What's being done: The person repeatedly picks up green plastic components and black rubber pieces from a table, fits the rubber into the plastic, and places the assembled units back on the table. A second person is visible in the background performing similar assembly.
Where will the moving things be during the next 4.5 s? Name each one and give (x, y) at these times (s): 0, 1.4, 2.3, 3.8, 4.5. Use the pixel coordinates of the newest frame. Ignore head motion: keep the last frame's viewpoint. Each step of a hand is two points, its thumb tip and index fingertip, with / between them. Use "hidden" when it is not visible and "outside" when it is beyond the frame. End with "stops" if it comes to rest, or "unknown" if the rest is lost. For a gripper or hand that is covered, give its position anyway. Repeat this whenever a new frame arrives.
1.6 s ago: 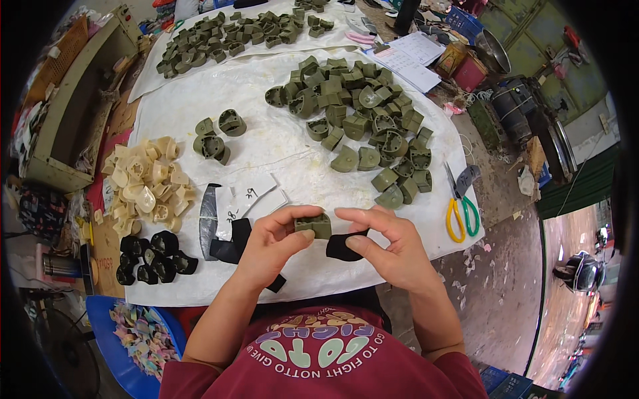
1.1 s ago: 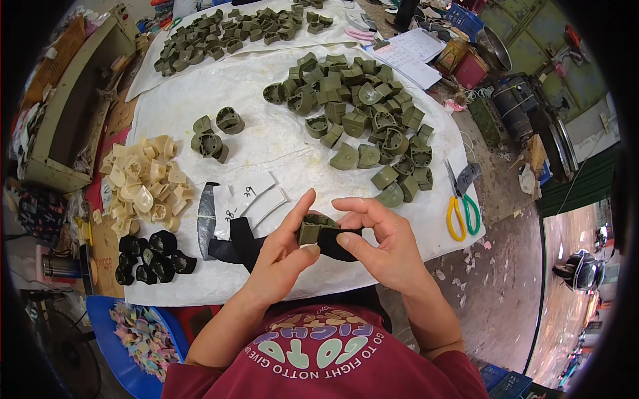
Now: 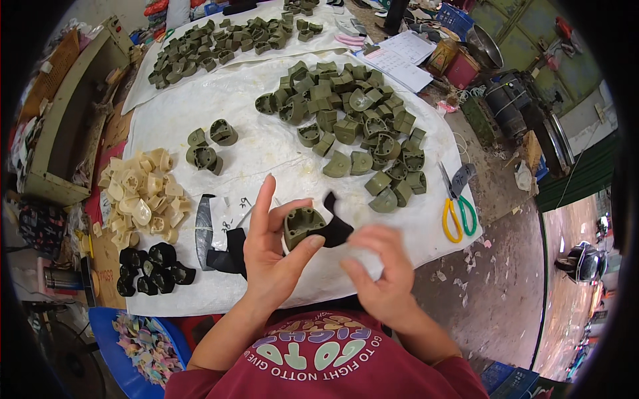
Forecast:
green plastic heel block: (303, 226) (332, 242) (319, 237) (321, 240) (326, 250)
black curved strip: (335, 227) (370, 223) (353, 232) (326, 235) (328, 250)
left hand: (321, 241)/(280, 181) (342, 269)/(300, 194) (335, 260)/(310, 210) (329, 262)/(326, 218) (307, 253)/(316, 220)
right hand: (343, 263)/(347, 235) (355, 232)/(348, 224) (337, 238)/(341, 229) (330, 252)/(341, 242) (330, 249)/(326, 226)

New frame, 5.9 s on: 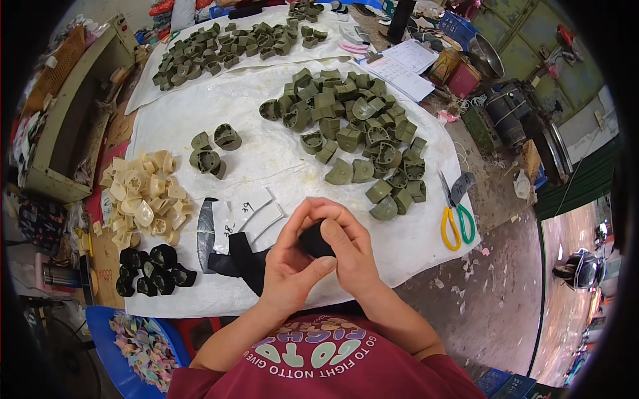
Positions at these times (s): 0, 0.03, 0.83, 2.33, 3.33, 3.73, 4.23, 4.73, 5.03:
green plastic heel block: (316, 240) (317, 240) (315, 243) (325, 233) (311, 252) (304, 234) (296, 246) (135, 251) (145, 249)
black curved strip: (316, 240) (316, 240) (314, 243) (316, 235) (316, 256) (302, 222) (300, 245) (134, 249) (144, 245)
left hand: (334, 264)/(307, 203) (334, 265)/(308, 203) (327, 268)/(272, 192) (327, 258)/(308, 209) (295, 255)/(287, 201) (298, 247)/(276, 187) (280, 232)/(294, 227) (136, 240)/(128, 236) (147, 243)/(134, 232)
right hand: (324, 225)/(313, 215) (325, 223)/(312, 215) (328, 227)/(310, 218) (330, 222)/(320, 209) (299, 268)/(290, 226) (334, 238)/(314, 204) (300, 236)/(288, 220) (278, 259)/(279, 247) (250, 258)/(245, 222)

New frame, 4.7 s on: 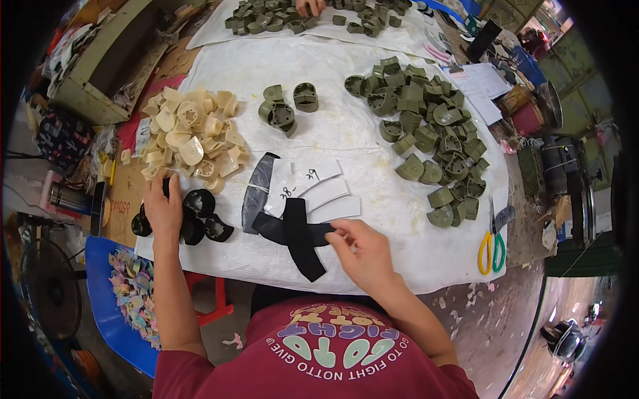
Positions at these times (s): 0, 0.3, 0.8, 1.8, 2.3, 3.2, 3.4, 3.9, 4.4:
green plastic heel block: (165, 189) (181, 188) (188, 188) stops
black curved strip: (165, 187) (181, 184) (188, 186) stops
black curved strip: (300, 240) (295, 234) (339, 242) (365, 244) (479, 269) (501, 284) (501, 288) (500, 290) (498, 281)
stack of black curved strips: (300, 242) (295, 237) (333, 244) (354, 251) (294, 231) (299, 217) stops
green plastic heel block: (410, 168) (410, 168) (410, 168) (410, 168) (410, 168) (407, 166) (390, 208) (407, 131) (349, 125)
left hand: (172, 176)/(163, 170) (188, 182)/(177, 166) (330, 222)/(333, 213) (352, 230)/(355, 227) (271, 213)/(265, 201) (391, 179)/(420, 162) (377, 217)/(402, 200) (390, 154)/(420, 116) (345, 129)/(348, 112)
right hand: (332, 237)/(337, 224) (299, 227)/(306, 189) (351, 221)/(361, 201) (367, 239)/(364, 242) (480, 284)/(469, 251) (511, 282)/(499, 269) (512, 285)/(498, 273) (511, 287)/(498, 276) (508, 279)/(494, 269)

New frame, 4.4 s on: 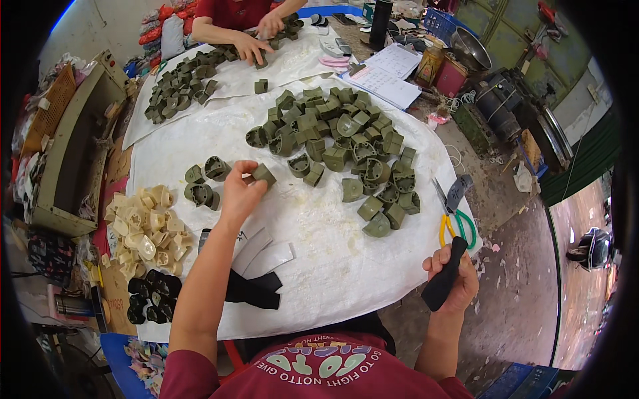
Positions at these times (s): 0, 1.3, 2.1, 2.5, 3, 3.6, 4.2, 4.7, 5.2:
black curved strip: (445, 274) (330, 288) (311, 283) (311, 284) (319, 282) (357, 269) (363, 265) (364, 262) (359, 260)
green plastic heel block: (263, 177) (251, 191) stops
green plastic heel block: (283, 145) (310, 245) (289, 271) (290, 274) (291, 272) (300, 272) (320, 284) (313, 264) (324, 272)
left hand: (260, 183)/(257, 165) (295, 264)/(298, 251) (260, 255)/(291, 238) (259, 262)/(289, 240) (307, 280)/(284, 235) (317, 287)/(271, 235) (329, 305)/(292, 241) (322, 287)/(286, 234) (324, 298)/(296, 235)
right hand: (468, 261)/(450, 257) (331, 277)/(326, 259) (318, 278)/(309, 241) (319, 279)/(310, 243) (324, 273)/(320, 242) (337, 285)/(327, 274) (343, 273)/(338, 266) (331, 267)/(336, 254) (341, 269)/(340, 258)

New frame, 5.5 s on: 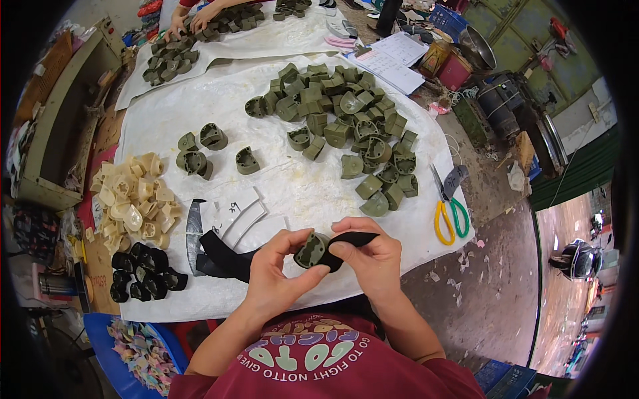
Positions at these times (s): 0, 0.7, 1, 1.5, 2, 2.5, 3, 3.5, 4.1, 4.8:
black curved strip: (345, 244) (332, 255) (316, 247) (313, 244) (317, 260) (306, 256) (310, 237) (312, 240) (291, 230) (294, 234)
green plastic heel block: (312, 250) (319, 255) (311, 251) (310, 247) (316, 261) (312, 255) (313, 230) (314, 237) (292, 229) (294, 233)
left hand: (323, 276)/(314, 232) (318, 279)/(318, 233) (315, 273)/(315, 231) (315, 272)/(310, 228) (299, 270)/(303, 235) (282, 245)/(302, 223) (312, 247)/(296, 203) (321, 256)/(300, 194) (303, 237)/(288, 201) (304, 256)/(272, 204)
right hand: (334, 246)/(336, 235) (337, 258)/(339, 247) (322, 272)/(325, 259) (320, 262)/(332, 255) (316, 270)/(318, 234) (323, 240)/(315, 230) (324, 225)/(306, 212) (329, 213)/(300, 217) (301, 216)/(285, 205) (302, 216)/(286, 196)

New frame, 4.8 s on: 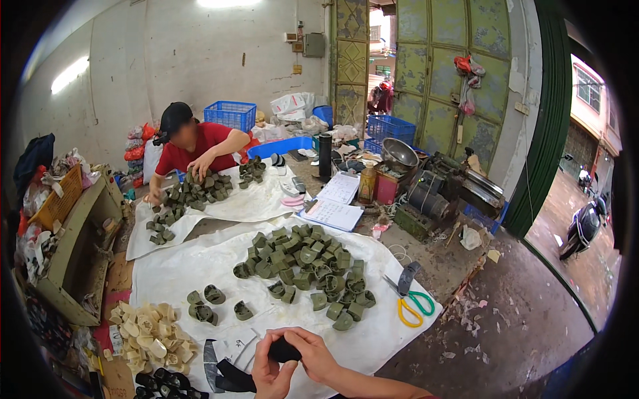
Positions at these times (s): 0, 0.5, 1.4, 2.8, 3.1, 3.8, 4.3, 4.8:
black curved strip: (284, 350) (277, 344) (278, 352) (279, 340) (291, 337) (277, 352) (158, 392) hidden
green plastic heel block: (284, 349) (277, 341) (276, 349) (279, 338) (291, 337) (278, 352) (158, 392) hidden
left hand: (294, 363)/(264, 332) (283, 353)/(268, 330) (270, 358)/(262, 323) (260, 326)/(271, 317) (304, 352)/(273, 320) (291, 361)/(271, 336) (166, 391)/(141, 384) (221, 378)/(194, 363)
right hand: (286, 338)/(274, 328) (288, 341)/(279, 329) (278, 374)/(259, 341) (279, 343)/(271, 325) (293, 322)/(281, 326) (280, 353)/(274, 352) (271, 372)/(266, 356) (248, 373)/(242, 352)

